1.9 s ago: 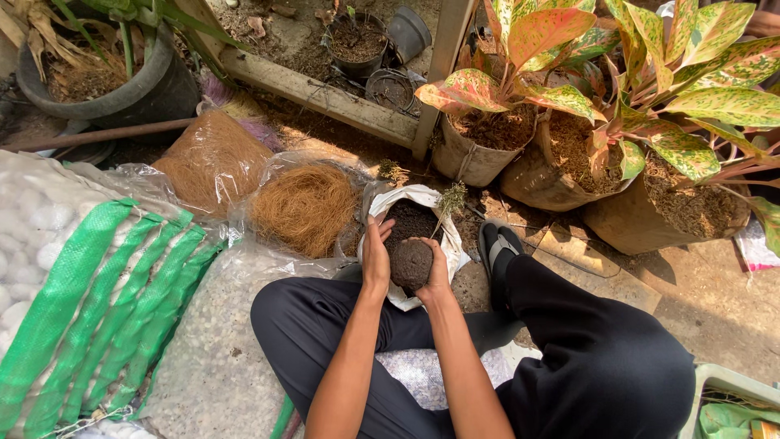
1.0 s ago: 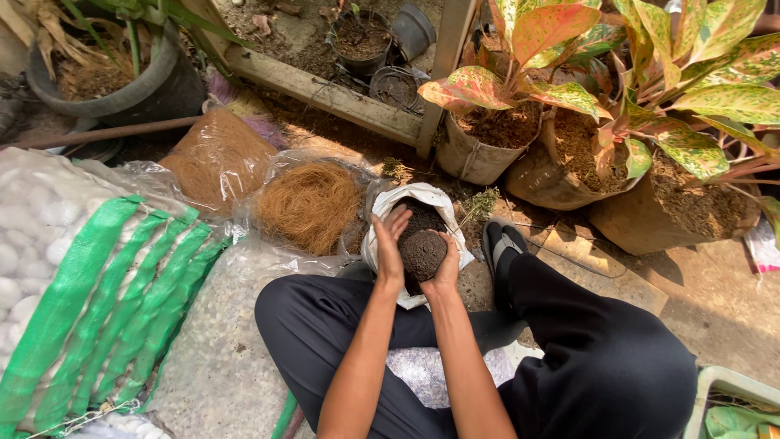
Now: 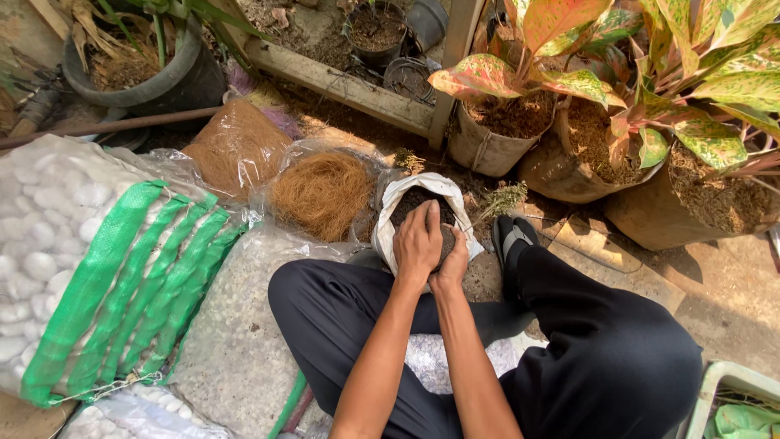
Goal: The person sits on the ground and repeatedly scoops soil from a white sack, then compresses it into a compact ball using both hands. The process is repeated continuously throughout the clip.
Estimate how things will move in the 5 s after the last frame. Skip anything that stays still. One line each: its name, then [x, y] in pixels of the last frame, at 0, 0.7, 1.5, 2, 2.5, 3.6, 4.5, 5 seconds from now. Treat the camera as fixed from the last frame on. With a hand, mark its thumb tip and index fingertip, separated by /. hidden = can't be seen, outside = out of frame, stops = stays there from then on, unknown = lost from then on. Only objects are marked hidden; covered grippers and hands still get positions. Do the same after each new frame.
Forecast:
soil ball with small plant: [438, 244] [442, 262] [442, 257] [437, 261] [436, 262] [432, 253] [434, 244] [437, 247]
left hand: [432, 208]/[429, 202] [468, 235]/[446, 210] [465, 261]/[457, 230] [460, 255]/[443, 238] [448, 245]/[449, 233] [444, 249]/[445, 236] [423, 202]/[433, 198] [429, 204]/[441, 202]
right hand: [457, 231]/[444, 227] [467, 234]/[442, 224] [459, 237]/[432, 232] [452, 242]/[437, 235] [452, 240]/[438, 240] [439, 228]/[427, 228] [447, 226]/[434, 223] [452, 227]/[439, 224]

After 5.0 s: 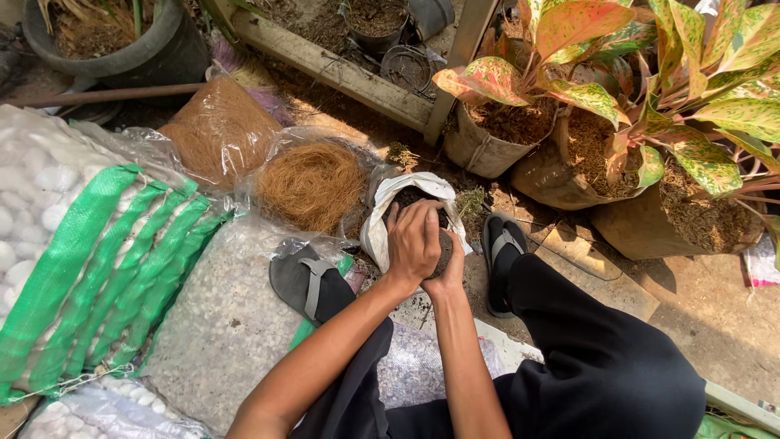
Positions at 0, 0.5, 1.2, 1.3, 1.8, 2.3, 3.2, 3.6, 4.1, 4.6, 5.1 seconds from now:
soil ball with small plant: [433, 252] [437, 250] [438, 249] [439, 250] [436, 249] [432, 252] [408, 234] [438, 236] [435, 247] [442, 243] [444, 252]
left hand: [429, 213]/[440, 207] [417, 204]/[435, 202] [436, 215]/[441, 206] [431, 211]/[441, 203] [437, 224]/[437, 214] [441, 215]/[440, 217] [378, 209]/[408, 207] [399, 230]/[429, 209] [413, 217]/[431, 206] [421, 217]/[416, 194] [432, 229]/[426, 220]
right hand: [448, 229]/[434, 225] [455, 233]/[436, 224] [454, 228]/[441, 225] [457, 228]/[439, 224] [461, 224]/[440, 224] [469, 228]/[435, 226] [464, 259]/[451, 217] [488, 233]/[454, 211] [468, 230]/[436, 220] [468, 231]/[447, 216] [474, 225]/[446, 224]

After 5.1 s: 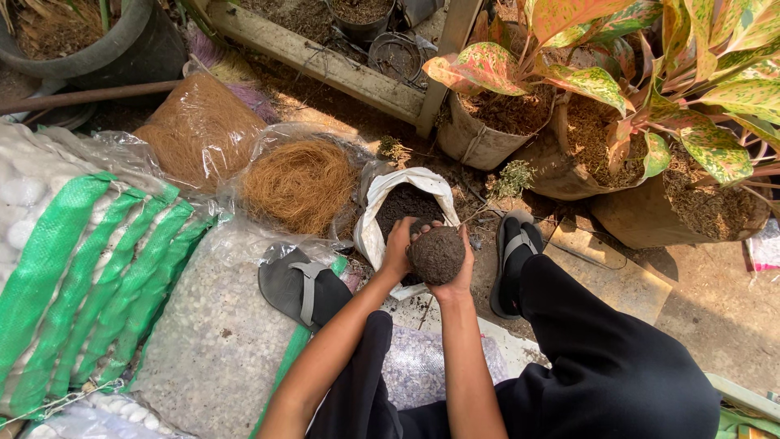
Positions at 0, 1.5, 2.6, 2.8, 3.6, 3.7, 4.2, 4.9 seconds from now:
soil ball with small plant: [436, 255] [423, 253] [422, 258] stops
left hand: [423, 229]/[417, 219] [416, 227]/[424, 217] [394, 211]/[410, 203] [405, 216]/[411, 211] [401, 215]/[403, 215] [406, 212]/[402, 204] [411, 221]/[402, 200] [401, 211]/[398, 198]
right hand: [466, 225]/[437, 225] [447, 227]/[422, 226] [443, 234]/[414, 235] [434, 236]/[413, 237] [436, 237]/[416, 237] [438, 237]/[416, 236] [433, 239]/[415, 240] [438, 235]/[417, 234]

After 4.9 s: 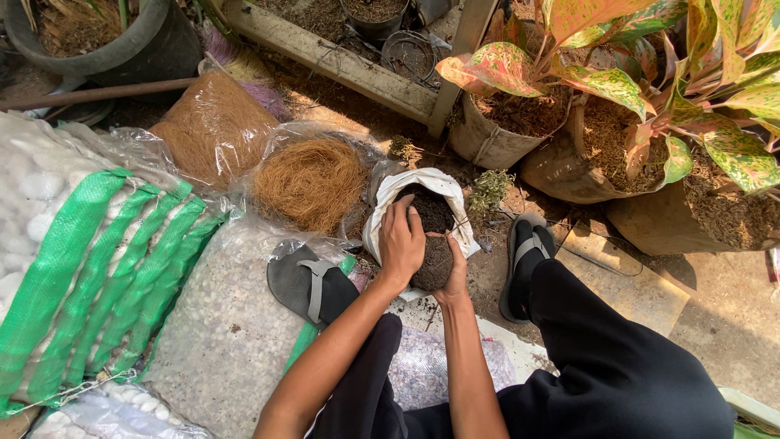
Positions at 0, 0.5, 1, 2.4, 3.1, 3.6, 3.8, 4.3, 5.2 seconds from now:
soil ball with small plant: [429, 262] [429, 259] [427, 257] [428, 266] [428, 261] [430, 260] [427, 261] [428, 261] [448, 249]
left hand: [413, 211]/[410, 198] [400, 202]/[409, 197] [409, 197]/[416, 193] [427, 205]/[409, 184] [419, 201]/[418, 203] [392, 201]/[415, 198] [387, 201]/[412, 197] [387, 198]/[413, 196] [418, 249]/[428, 210]
right hand: [449, 236]/[428, 234] [450, 237]/[429, 231] [451, 235]/[431, 229] [449, 239]/[431, 230] [448, 237]/[426, 232] [450, 236]/[424, 232] [446, 236]/[422, 234] [451, 234]/[428, 233] [477, 237]/[453, 225]

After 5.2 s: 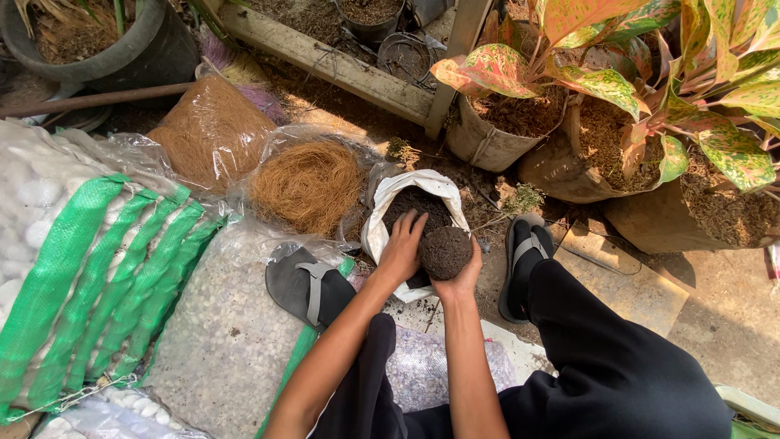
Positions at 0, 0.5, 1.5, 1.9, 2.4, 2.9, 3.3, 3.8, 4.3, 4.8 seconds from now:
soil ball with small plant: [445, 251] [452, 252] [446, 252] [446, 251] [437, 250] [436, 248] [429, 252] [430, 259] [433, 263] [435, 265]
left hand: [415, 251]/[424, 212] [423, 273]/[418, 226] [410, 236]/[410, 222] [402, 228]/[410, 217] [393, 218]/[416, 213] [433, 242]/[441, 219] [433, 235]/[438, 224] [443, 244]/[437, 219] [456, 253]/[446, 223] [458, 258]/[450, 228]
right hand: [474, 238]/[450, 227] [483, 240]/[458, 229] [478, 239]/[453, 229] [476, 238]/[452, 228] [469, 235]/[449, 226] [463, 236]/[445, 223] [456, 238]/[435, 230] [457, 241]/[432, 228] [460, 245]/[443, 235] [460, 241]/[444, 229]

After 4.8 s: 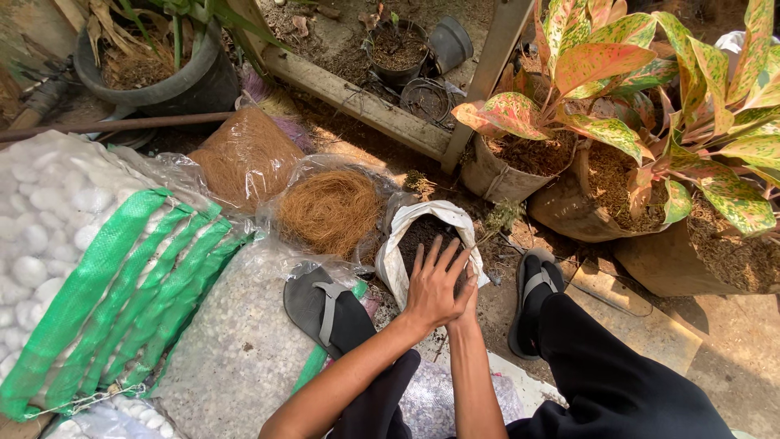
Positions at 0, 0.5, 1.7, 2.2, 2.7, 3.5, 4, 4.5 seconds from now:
left hand: [472, 278]/[465, 250] [465, 282]/[467, 260] [464, 298]/[473, 265] [468, 302]/[473, 268] [464, 303]/[472, 272] [456, 298]/[465, 278] [463, 300]/[473, 275] [460, 295]/[467, 279]

